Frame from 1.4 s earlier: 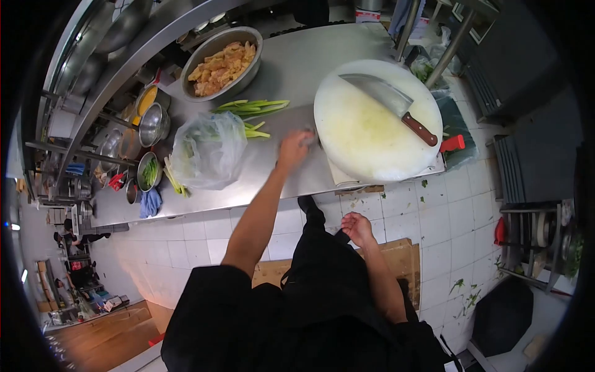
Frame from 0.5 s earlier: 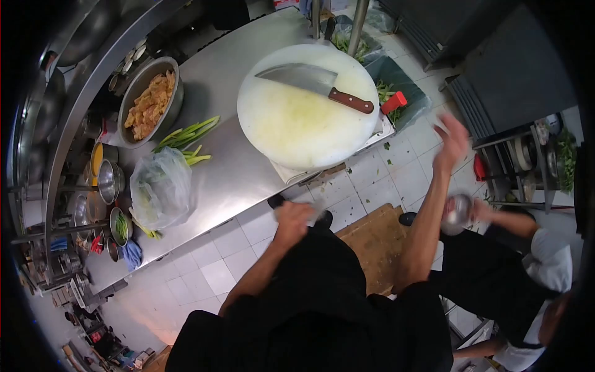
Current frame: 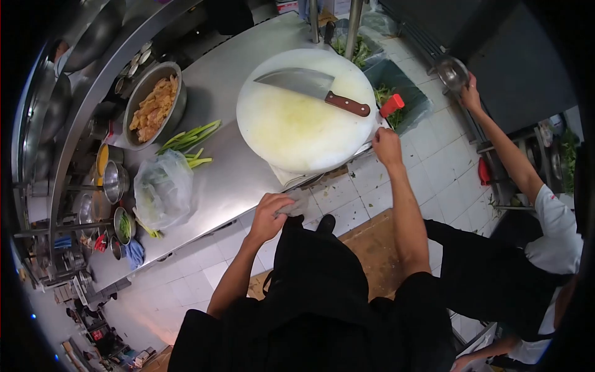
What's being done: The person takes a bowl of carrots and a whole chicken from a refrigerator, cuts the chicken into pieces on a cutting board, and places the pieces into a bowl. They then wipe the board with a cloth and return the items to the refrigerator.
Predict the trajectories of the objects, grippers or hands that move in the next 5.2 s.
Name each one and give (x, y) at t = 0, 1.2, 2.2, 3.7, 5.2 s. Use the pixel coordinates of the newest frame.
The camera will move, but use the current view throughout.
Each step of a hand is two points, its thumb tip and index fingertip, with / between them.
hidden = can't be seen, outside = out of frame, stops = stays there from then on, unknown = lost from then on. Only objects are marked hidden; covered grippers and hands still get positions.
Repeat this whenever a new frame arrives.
gray wiping cloth: (294, 203) (238, 160) (184, 276) (142, 243) hidden
left hand: (281, 216)/(290, 203) (245, 173)/(238, 160) (182, 274)/(183, 268) (149, 255)/(141, 249) (441, 181)/(439, 187)
right hand: (378, 138)/(381, 135) (373, 223)/(371, 223) (363, 235)/(361, 237) (316, 254)/(316, 250) (422, 225)/(410, 226)

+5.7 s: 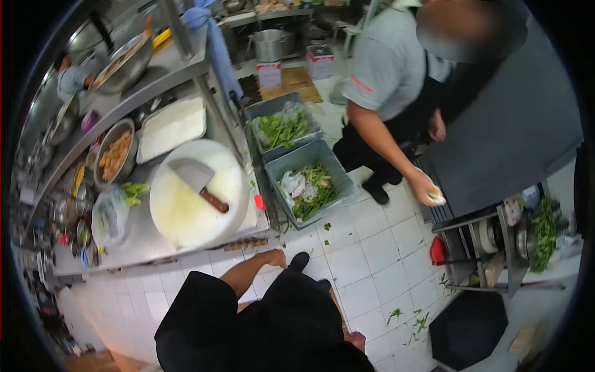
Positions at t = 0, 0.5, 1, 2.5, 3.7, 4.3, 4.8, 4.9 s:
left hand: (286, 268)/(279, 265) (281, 273)/(281, 276) (358, 203)/(365, 202) (319, 83)/(317, 83) (285, 44)/(284, 45) (292, 6)/(293, 7) outside outside/(267, 1)
right hand: (353, 329)/(348, 332) (354, 249)/(354, 252) (387, 241)/(389, 236) outside outside stops

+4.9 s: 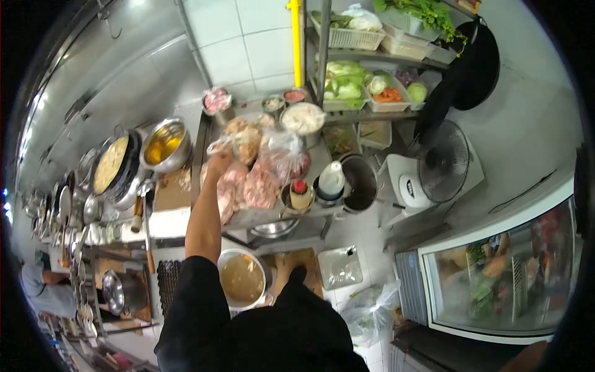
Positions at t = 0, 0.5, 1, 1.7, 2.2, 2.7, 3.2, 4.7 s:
knotted plastic bag of brown chicken: (244, 143) (246, 148) (244, 146) (232, 151) (231, 149) (236, 145) hidden (308, 298)
glass refrigerator door: (498, 274) (498, 274) (498, 274) (498, 274) (498, 274) (498, 274) (498, 274) (518, 189)
left hand: (230, 157)/(229, 158) (240, 141)/(238, 136) (251, 151)/(241, 140) (252, 149)/(242, 138) (254, 151)/(242, 137) (245, 139)/(240, 130) (285, 183)/(279, 173) (302, 298)/(295, 296)

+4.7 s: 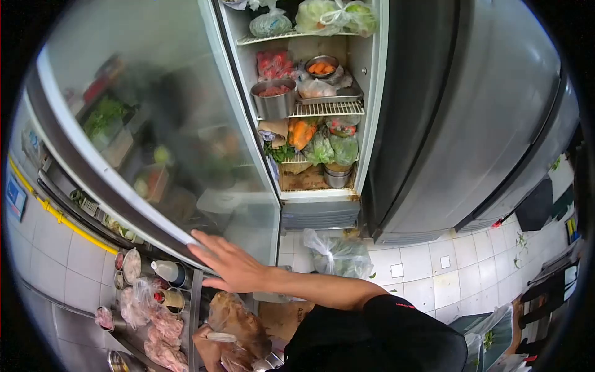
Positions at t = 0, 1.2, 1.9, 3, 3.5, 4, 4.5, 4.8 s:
knotted plastic bag of brown chicken: (238, 329) (269, 213) (277, 209) (341, 106) (336, 74) (329, 64) (328, 70) (328, 70)
glass refrigerator door: (163, 139) (207, 73) stops
stacked steel bowls with carrot slices: (322, 68) (323, 69) (269, 64) (264, 79) stops
left hand: (217, 335)/(210, 340) (252, 205)/(246, 205) (263, 199)/(258, 199) (332, 68)/(331, 62) (291, 92)/(293, 86) (286, 120)/(287, 114) (274, 163)/(276, 158) (271, 178)/(273, 174)
right hand: (205, 281)/(193, 245) (329, 84)/(337, 79) (285, 75)/(294, 73) (359, 107)/(343, 100) (350, 72)/(346, 71) (326, 72)/(328, 63) (280, 89)/(295, 80) (283, 88)/(293, 82)

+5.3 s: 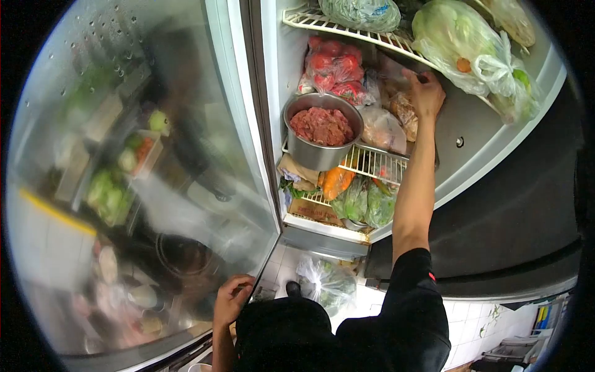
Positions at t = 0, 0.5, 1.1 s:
stacked steel bowls with carrot slices: (400, 71) (411, 73) (427, 76)
left hand: (250, 287)/(252, 281) (250, 288)/(251, 278) (234, 332)/(232, 325)
right hand: (404, 71)/(423, 76) (419, 60)/(430, 52) (365, 193)/(364, 187)

